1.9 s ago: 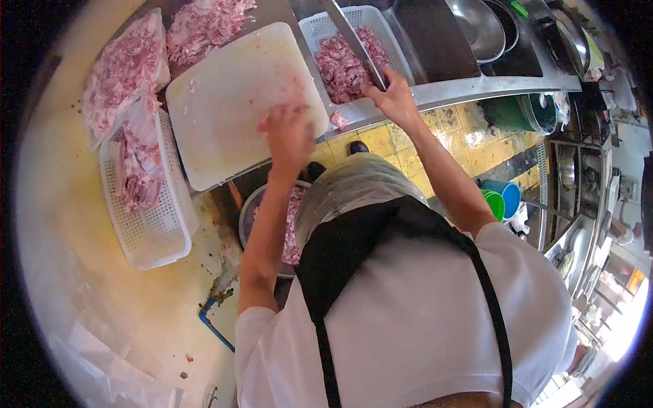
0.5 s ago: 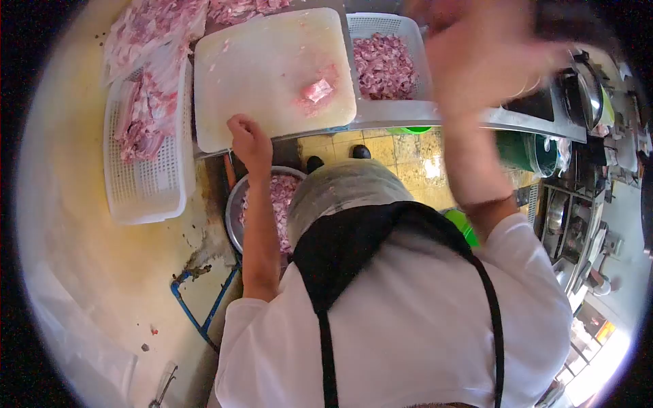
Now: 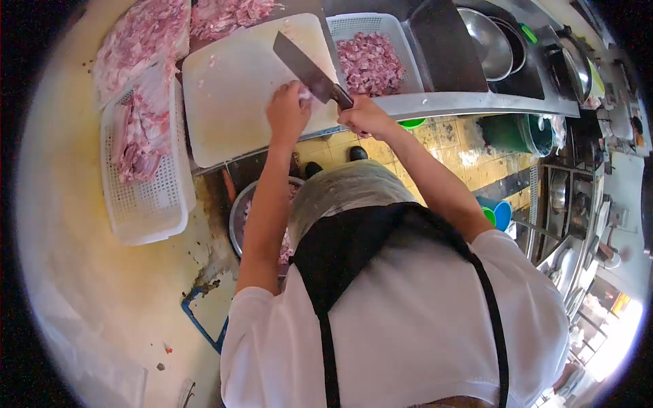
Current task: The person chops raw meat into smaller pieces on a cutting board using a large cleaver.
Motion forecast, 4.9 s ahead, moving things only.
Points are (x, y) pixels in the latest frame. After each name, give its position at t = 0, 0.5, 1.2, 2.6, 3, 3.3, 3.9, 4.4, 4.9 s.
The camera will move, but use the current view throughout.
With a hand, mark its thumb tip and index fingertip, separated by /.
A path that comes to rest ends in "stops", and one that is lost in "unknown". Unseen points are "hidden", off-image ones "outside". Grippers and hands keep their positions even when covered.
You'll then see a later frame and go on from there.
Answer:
large cleaver with dark handle: (309, 71) (324, 72) (390, 23) (303, 67) (291, 71) (293, 65) (299, 70) (321, 75) (303, 9)
pale fatty strip of meat: hidden hidden hidden hidden hidden hidden hidden (187, 83) (284, 82)
left hand: (304, 99)/(300, 88) (285, 107)/(276, 96) (337, 55)/(326, 40) (130, 147)/(133, 145) (136, 146)/(140, 143) (143, 143)/(150, 143) (142, 152)/(146, 153) (165, 87)/(173, 84) (264, 100)/(259, 101)
right hand: (340, 116)/(348, 121) (323, 101)/(326, 92) (396, 72)/(402, 83) (329, 107)/(333, 90) (313, 110)/(317, 93) (311, 109)/(316, 92) (321, 112)/(325, 97) (345, 109)/(343, 101) (312, 49)/(322, 39)

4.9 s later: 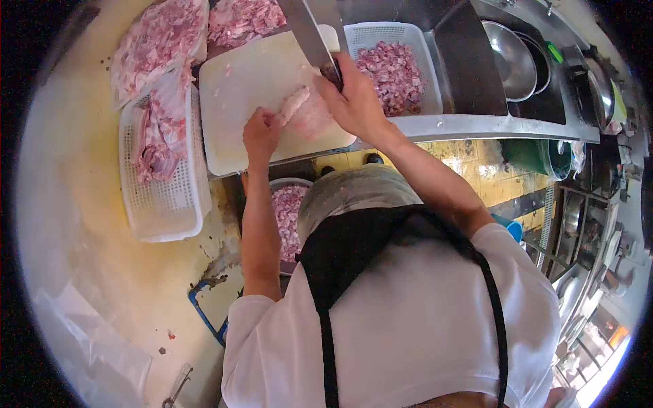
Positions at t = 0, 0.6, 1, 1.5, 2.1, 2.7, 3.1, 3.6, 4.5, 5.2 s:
large cleaver with dark handle: (309, 36) (271, 68) (329, 70) (337, 88) (323, 90) (334, 86) (331, 87) (330, 87) (328, 88) (321, 99)
pale fatty strip of meat: (294, 104) (281, 113) (282, 123) hidden hidden hidden hidden hidden hidden hidden
rectangular slab of raw ribs: (137, 134) (137, 134) (137, 134) (137, 134) (137, 134) (135, 129) (118, 149) (175, 184) stops
left hand: (277, 117)/(272, 116) (266, 120)/(263, 117) (285, 126)/(281, 124) (176, 55)/(161, 54) (162, 144)/(161, 144) (137, 146)/(131, 141) (117, 156)/(114, 155) (152, 153)/(148, 149) (129, 162)/(136, 151) (207, 89)/(203, 81)
right hand: (318, 81)/(329, 68) (299, 118)/(306, 103) (345, 107)/(352, 93) (360, 125)/(365, 119) (346, 132)/(352, 120) (346, 132)/(354, 118) (346, 133)/(352, 121) (345, 134)/(355, 123) (343, 133)/(352, 121) (340, 146)/(349, 128)

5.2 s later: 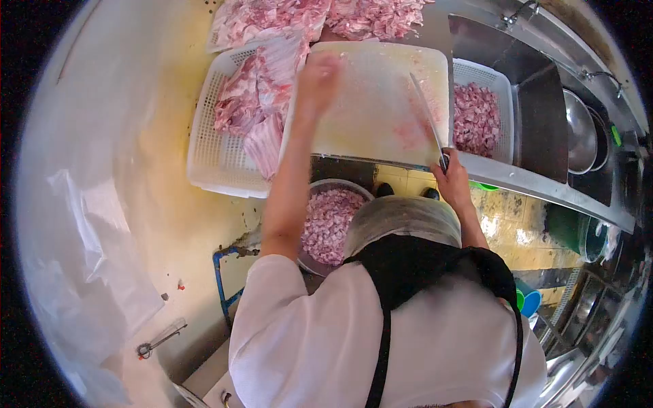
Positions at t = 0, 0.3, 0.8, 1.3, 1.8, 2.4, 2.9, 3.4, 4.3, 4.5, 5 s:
large cleaver with dark handle: (428, 117) (426, 117) (422, 114) (417, 106) (415, 105) (412, 107) (425, 122) (428, 137) (447, 135) (442, 119) (431, 115)
triangular slab of raw ribs: (237, 102) (238, 101) (233, 106) (254, 153) stops
small pink meat scrap: hidden hidden hidden hidden hidden hidden (239, 120) (445, 64) (453, 82) (366, 87) hidden
left hand: (337, 65)/(334, 56) (227, 117)/(220, 112) (209, 112)/(202, 108) (221, 142)/(218, 137) (226, 153)/(228, 151) (235, 122)/(236, 119) (245, 122)/(242, 125) (451, 67)/(442, 61) (463, 84)/(461, 78) (377, 80)/(374, 78) (255, 149)/(244, 149)
right hand: (433, 165)/(444, 151) (432, 164)/(444, 150) (432, 158)/(441, 144) (427, 150)/(435, 134) (426, 149)/(436, 132) (425, 149)/(436, 134) (437, 168)/(447, 151) (446, 184)/(454, 164) (460, 178)/(462, 161) (452, 163)/(455, 150) (442, 158)/(448, 143)

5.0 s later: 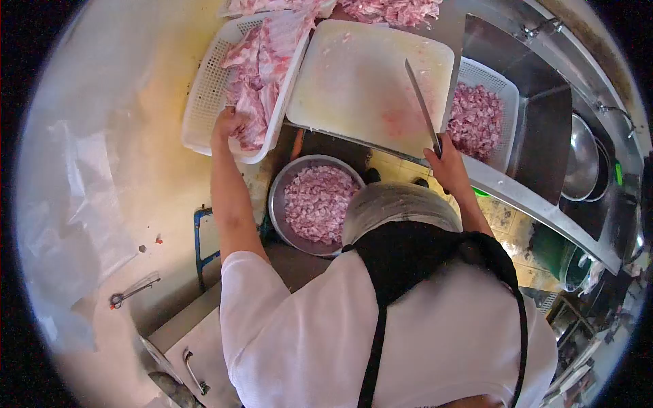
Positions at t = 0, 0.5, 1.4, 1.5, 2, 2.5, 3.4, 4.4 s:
large cleaver with dark handle: (423, 106) (418, 107) (450, 127) (447, 125) (413, 90) (380, 57) (407, 100) (425, 129)
triangular slab of raw ribs: (249, 115) (234, 105) (375, 83) (378, 83) (386, 94) (379, 88) (390, 93) (389, 91)
left hand: (248, 115)/(238, 114) (227, 106)/(224, 97) (364, 89)/(353, 71) (369, 86)/(354, 69) (391, 91)/(384, 69) (387, 88)/(384, 69) (383, 97)/(383, 85) (376, 105)/(375, 94)
right hand: (428, 150)/(437, 137) (423, 151)/(434, 137) (453, 167)/(458, 159) (452, 167)/(458, 158) (434, 130)/(443, 124) (399, 92)/(407, 86) (429, 143)/(437, 134) (449, 178)/(457, 169)

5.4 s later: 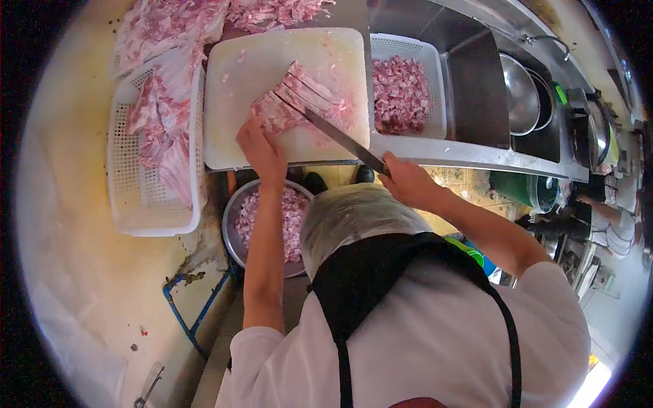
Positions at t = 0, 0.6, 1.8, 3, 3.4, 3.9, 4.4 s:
large cleaver with dark handle: (337, 136) (276, 104) (254, 105) (387, 117) (388, 116) (393, 121) (370, 96)
triangular slab of raw ribs: (296, 101) (299, 97) (297, 99) (304, 99) (265, 106) (228, 108) (228, 108)
long single rib strip: (316, 87) (316, 87) (316, 87) (316, 87) (316, 87) (325, 81) (328, 117)
left hand: (273, 132)/(267, 118) (280, 127)/(273, 114) (266, 136)/(265, 122) (346, 127)/(345, 109) (292, 107)/(296, 94) (343, 95)/(348, 86) (303, 132)/(299, 129)
right hand: (381, 177)/(385, 161) (304, 139)/(311, 123) (284, 136)/(290, 121) (396, 162)/(400, 165) (401, 157)/(406, 162) (401, 174)/(405, 174) (386, 158)/(392, 150)

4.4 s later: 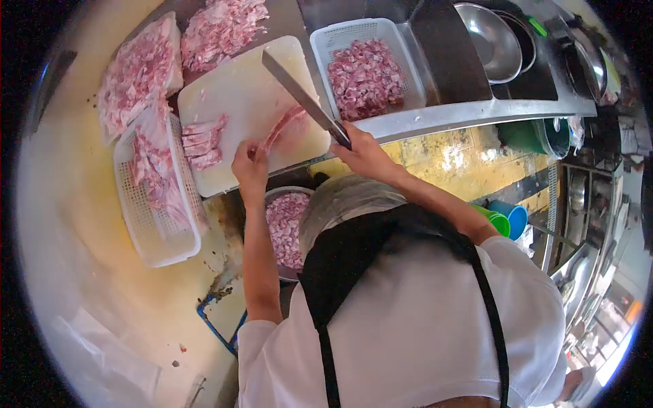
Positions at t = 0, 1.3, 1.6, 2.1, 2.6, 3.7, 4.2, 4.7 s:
large cleaver with dark handle: (302, 96) (280, 106) (296, 43) (274, 74) (288, 101) (274, 128) (297, 125) (265, 114)
long single rib strip: (282, 125) (284, 136) (281, 135) (282, 136) (274, 144) (277, 144) (286, 141) (289, 138)
left hand: (262, 147)/(258, 144) (270, 161)/(270, 151) (268, 158)/(266, 154) (267, 154)/(266, 149) (269, 161)/(267, 157) (261, 159)/(257, 153) (286, 148)/(282, 143) (293, 143)/(289, 134)
right hand: (335, 148)/(341, 138) (313, 136)/(318, 126) (288, 85)/(302, 73) (301, 121)/(310, 107) (325, 143)/(328, 135) (302, 163)/(302, 152) (342, 168)/(347, 163) (312, 158)/(320, 159)

